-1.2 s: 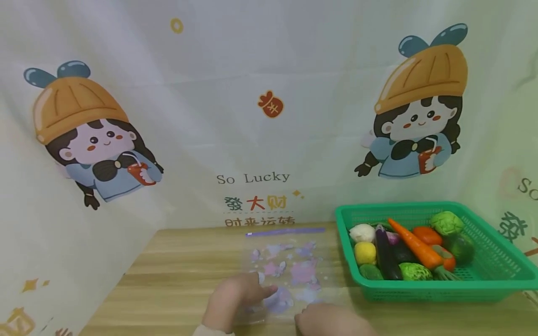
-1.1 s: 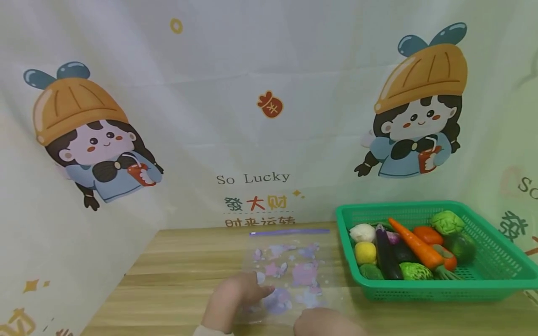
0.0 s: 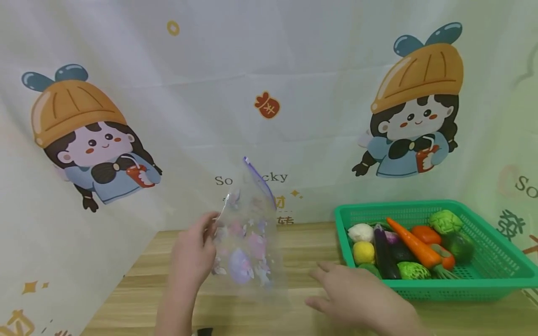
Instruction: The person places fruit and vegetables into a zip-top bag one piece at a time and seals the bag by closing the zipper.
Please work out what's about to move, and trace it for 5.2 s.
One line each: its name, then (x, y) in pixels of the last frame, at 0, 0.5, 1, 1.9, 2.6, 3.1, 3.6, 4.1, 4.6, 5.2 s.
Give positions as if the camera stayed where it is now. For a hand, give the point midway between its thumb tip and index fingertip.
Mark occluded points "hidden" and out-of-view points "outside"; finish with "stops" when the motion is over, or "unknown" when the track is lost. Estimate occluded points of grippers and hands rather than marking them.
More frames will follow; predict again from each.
clear patterned zip-top bag: (246, 238) (259, 248) (275, 264) (283, 273) (278, 278) (277, 280) (278, 272) (292, 260) (296, 258) (302, 258)
left hand: (215, 217) (225, 216) (232, 225) (248, 220) (233, 212) (234, 216) (228, 213) (264, 224) (265, 235) (245, 225)
right hand: (298, 281) (319, 225) (332, 216) (313, 237) (304, 244) (300, 247) (296, 245) (290, 244) (299, 237) (355, 203)

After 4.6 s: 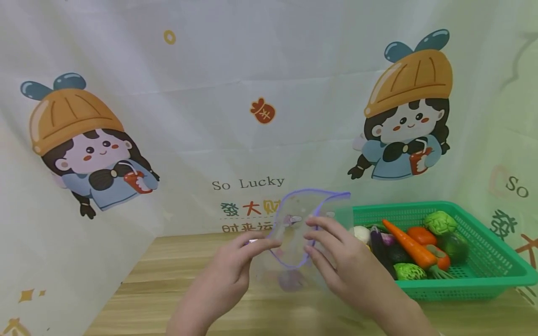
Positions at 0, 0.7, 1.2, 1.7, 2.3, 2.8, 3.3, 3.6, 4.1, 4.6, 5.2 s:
clear patterned zip-top bag: (293, 259) (299, 260) (294, 259) (295, 259) (293, 261) (299, 270) (300, 283) (296, 291) (283, 296) (290, 269) (288, 272)
long purple eggplant: (380, 249) (380, 249) (379, 247) (378, 248) (392, 188) (380, 193) (327, 231) (322, 246) (306, 332) (331, 291) (304, 307)
left hand: (262, 238) (242, 229) (234, 231) (235, 231) (237, 233) (252, 241) (253, 240) (253, 240) (239, 237) (222, 226) (221, 226)
right hand: (295, 239) (350, 204) (356, 258) (355, 254) (370, 196) (350, 195) (312, 225) (306, 242) (312, 271) (323, 234) (322, 229)

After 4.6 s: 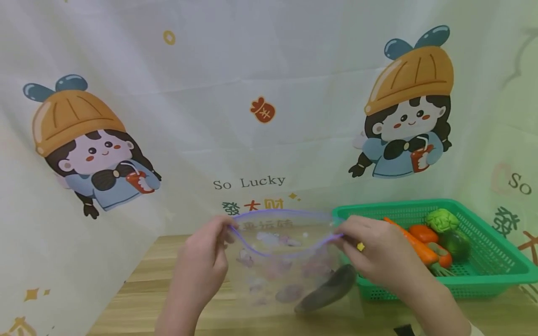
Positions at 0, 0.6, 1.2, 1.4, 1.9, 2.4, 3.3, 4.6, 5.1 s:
long purple eggplant: (328, 289) (304, 306) (305, 312) (305, 312) (303, 311) (303, 309) (303, 309) (298, 311) (298, 313)
orange carrot: (416, 245) (416, 245) (416, 245) (416, 245) (416, 245) (416, 245) (401, 235) (265, 244) (274, 278)
left hand: (223, 225) (222, 225) (233, 232) (231, 232) (235, 231) (232, 232) (228, 230) (230, 232) (234, 232)
right hand: (323, 233) (322, 228) (328, 228) (337, 217) (380, 191) (375, 197) (395, 239) (286, 240) (288, 253)

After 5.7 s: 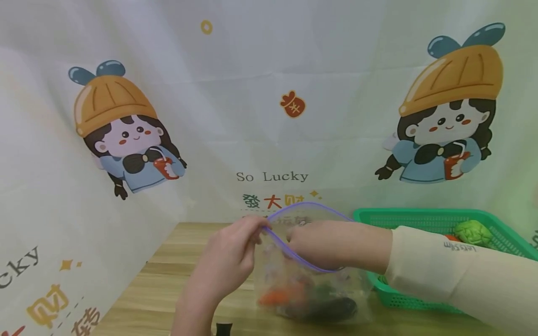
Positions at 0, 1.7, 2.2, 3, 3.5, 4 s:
orange carrot: (286, 295) (297, 291) (294, 293) (297, 293) (297, 295) (307, 293)
yellow lemon: (392, 261) (392, 261) (376, 220) (351, 153) (306, 241) (291, 299)

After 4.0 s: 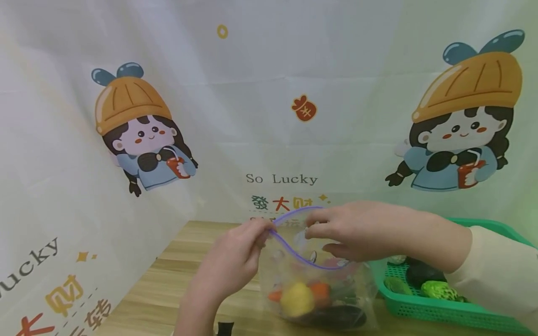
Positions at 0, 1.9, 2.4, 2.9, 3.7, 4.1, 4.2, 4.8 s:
orange carrot: (314, 294) (312, 293) (311, 294) (312, 294) (312, 295) (311, 295) (311, 295) (282, 300)
white garlic bulb: (397, 259) hidden hidden (398, 251) (332, 206) (341, 245) (342, 248) (336, 290)

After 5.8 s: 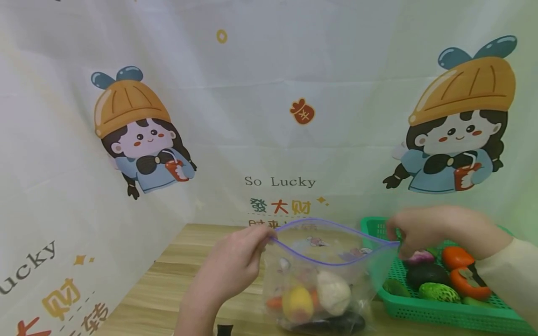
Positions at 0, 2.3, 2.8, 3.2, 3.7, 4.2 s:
dark avocado: (427, 277) (402, 265) (394, 252) (387, 243) (365, 177) (307, 259)

